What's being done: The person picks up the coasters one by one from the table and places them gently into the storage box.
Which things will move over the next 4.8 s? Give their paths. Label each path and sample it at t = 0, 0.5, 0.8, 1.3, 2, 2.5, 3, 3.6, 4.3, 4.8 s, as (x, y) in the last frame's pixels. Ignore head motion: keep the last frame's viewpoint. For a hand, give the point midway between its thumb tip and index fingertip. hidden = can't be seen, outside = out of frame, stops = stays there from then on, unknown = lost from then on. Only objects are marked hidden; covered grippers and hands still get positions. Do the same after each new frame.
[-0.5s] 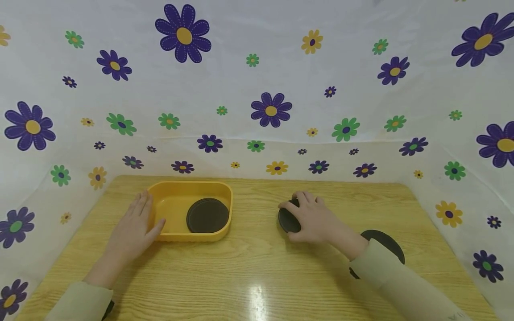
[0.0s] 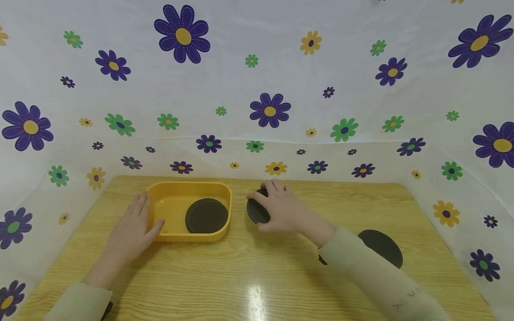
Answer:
round black coaster: (262, 206) (232, 202) (218, 204) (201, 206) (202, 213) (203, 214) stops
right hand: (254, 209) (226, 206) (214, 208) (196, 208) (196, 214) (197, 212) (204, 206) (235, 216) (271, 229) (291, 234)

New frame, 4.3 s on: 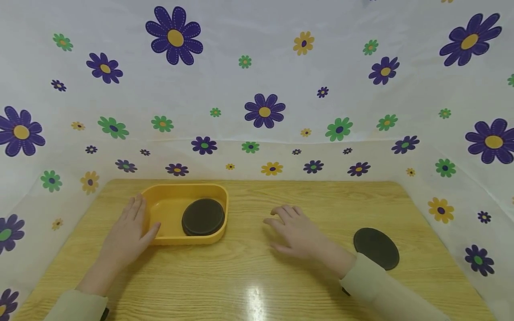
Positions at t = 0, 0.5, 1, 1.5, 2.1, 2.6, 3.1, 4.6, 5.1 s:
round black coaster: (376, 249) (376, 249) (376, 249) (376, 249) (376, 249) (376, 249) (375, 247) (360, 237) (343, 224)
right hand: (268, 230) (288, 235) (308, 237) (321, 239) (333, 237) (347, 238) (353, 238) (344, 230) (329, 220)

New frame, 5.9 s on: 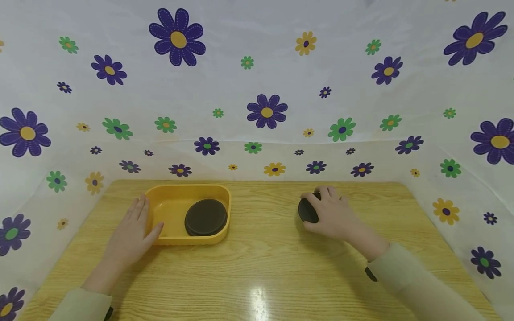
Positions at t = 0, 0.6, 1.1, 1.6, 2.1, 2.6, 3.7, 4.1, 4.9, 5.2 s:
round black coaster: (314, 210) (292, 202) (274, 197) (255, 196) (234, 202) (219, 207) (196, 212) (198, 214) stops
right hand: (303, 208) (282, 202) (264, 198) (246, 197) (227, 205) (213, 211) (187, 215) (190, 214) (193, 216) (194, 216)

